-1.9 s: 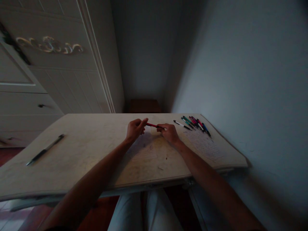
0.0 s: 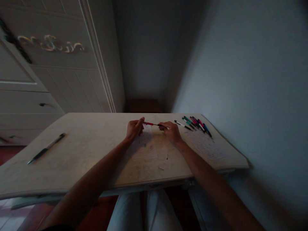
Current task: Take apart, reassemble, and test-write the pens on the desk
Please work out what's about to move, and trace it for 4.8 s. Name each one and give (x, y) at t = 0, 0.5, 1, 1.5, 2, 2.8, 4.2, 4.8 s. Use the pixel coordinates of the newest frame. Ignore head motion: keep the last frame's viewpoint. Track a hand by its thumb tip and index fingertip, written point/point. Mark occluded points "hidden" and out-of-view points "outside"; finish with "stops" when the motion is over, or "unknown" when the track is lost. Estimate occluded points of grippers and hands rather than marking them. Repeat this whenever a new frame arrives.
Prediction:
red pen barrel: (148, 123) (144, 120) (137, 123) hidden hidden hidden hidden hidden
black pen grip section: (162, 126) (166, 123) (167, 123) (166, 123) (166, 122) (162, 125) (156, 129) (162, 125)
thin ink refill: (156, 124) (161, 123) (162, 123) (161, 122) (160, 120) (155, 124) (147, 128) (143, 128)
left hand: (144, 117)/(143, 128) (143, 117)/(142, 122) (135, 118)/(136, 121) (137, 111)/(139, 109) (144, 113)/(144, 114) (133, 120)/(137, 121) (139, 128)/(140, 129) (134, 127)/(136, 127)
right hand: (160, 127)/(156, 124) (165, 124)/(161, 122) (166, 125)/(162, 122) (164, 125)/(161, 122) (164, 123)/(161, 120) (160, 126)/(158, 124) (154, 129)/(152, 127) (164, 126)/(159, 122)

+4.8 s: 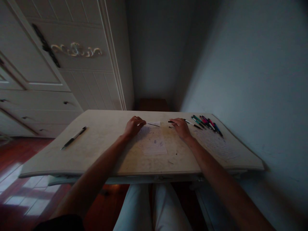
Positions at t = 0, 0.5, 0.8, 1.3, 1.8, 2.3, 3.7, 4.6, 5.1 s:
red pen barrel: hidden hidden hidden hidden hidden hidden (137, 127) (137, 125) (135, 119)
left hand: (145, 123)/(147, 123) (144, 125)/(145, 125) (145, 125)/(146, 125) (145, 125)/(145, 126) (145, 125)/(146, 126) (145, 125)/(146, 126) (128, 122)/(131, 124) (139, 125)/(141, 125) (139, 119)/(136, 114)
right hand: (172, 123)/(168, 120) (170, 123)/(169, 123) (171, 119)/(169, 121) (165, 124)/(163, 123) (159, 130)/(158, 126) (158, 130)/(157, 128) (184, 113)/(184, 126) (177, 117)/(181, 129) (176, 118)/(181, 128)

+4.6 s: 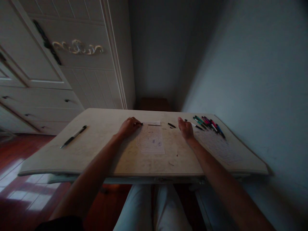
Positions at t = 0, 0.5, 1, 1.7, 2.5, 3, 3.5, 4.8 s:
red pen barrel: (137, 124) (135, 119) (134, 112) (138, 123) hidden hidden hidden (133, 125)
left hand: (140, 125)/(141, 125) (140, 119)/(137, 113) (132, 113)/(129, 112) (137, 125)/(140, 121) (149, 129)/(149, 130) (146, 123)/(147, 124) (146, 123)/(149, 124) (147, 126)/(149, 126)
right hand: (179, 118)/(183, 129) (178, 118)/(183, 129) (176, 119)/(182, 130) (175, 120)/(181, 130) (172, 119)/(174, 129) (163, 128)/(162, 127) (164, 128)/(163, 129) (166, 126)/(166, 123)

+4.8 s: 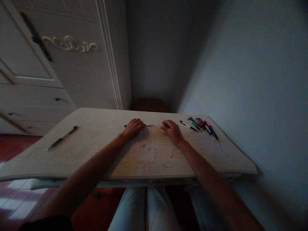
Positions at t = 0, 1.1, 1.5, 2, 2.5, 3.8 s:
thin ink refill: (148, 126) (148, 126) (152, 125) (154, 127) (155, 128) (156, 125)
left hand: (142, 127)/(144, 127) (142, 127)/(141, 130) (146, 127)/(147, 129) (148, 128)/(148, 130) (149, 129)/(148, 131) (150, 125)/(152, 121)

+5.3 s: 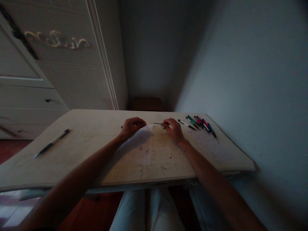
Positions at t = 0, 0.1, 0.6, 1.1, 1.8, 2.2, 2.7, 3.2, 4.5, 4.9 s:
red pen barrel: (123, 127) (123, 127) (123, 127) (123, 127) (123, 127) (123, 127) (123, 127) (128, 126) (137, 125) (138, 127)
thin ink refill: (159, 124) (159, 124) (158, 125) (155, 126) (153, 130) (153, 133) (154, 130) (158, 127) stops
left hand: (146, 124)/(145, 124) (147, 125)/(145, 124) (147, 125)/(146, 126) (147, 125)/(145, 125) (145, 131)/(147, 130) (145, 134)/(147, 135) (145, 132)/(147, 129) (133, 130)/(132, 123) (140, 126)/(141, 125) (142, 128)/(142, 127)
right hand: (163, 124)/(162, 126) (163, 124)/(162, 126) (161, 125)/(161, 127) (159, 127)/(159, 127) (158, 131)/(157, 125) (158, 135)/(155, 129) (157, 132)/(156, 127) (160, 128)/(160, 124) stops

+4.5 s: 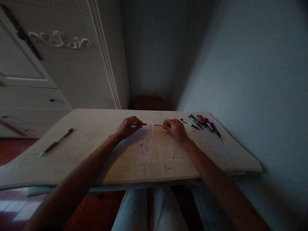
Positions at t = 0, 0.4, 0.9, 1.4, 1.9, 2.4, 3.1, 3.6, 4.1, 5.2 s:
red pen barrel: (140, 124) (141, 126) (144, 127) (146, 128) (147, 128) (147, 128) (147, 129) (147, 128) (146, 126) (143, 125)
thin ink refill: (160, 125) (160, 127) (158, 128) (157, 128) (157, 128) (157, 128) (156, 130) (156, 128) (156, 123) (154, 124)
left hand: (142, 125)/(143, 125) (144, 127)/(145, 126) (146, 129)/(147, 128) (149, 130)/(151, 129) (149, 129)/(150, 128) (148, 129)/(151, 122) (149, 130)/(151, 122) (149, 130)/(150, 121) (149, 127)/(148, 120) (146, 126)/(149, 125)
right hand: (163, 127)/(162, 122) (162, 128)/(161, 124) (160, 128)/(160, 125) (158, 130)/(158, 127) (158, 129)/(158, 127) (158, 129)/(158, 127) (156, 130)/(156, 129) (156, 130)/(156, 127) (169, 119)/(167, 118) (169, 126)/(167, 124)

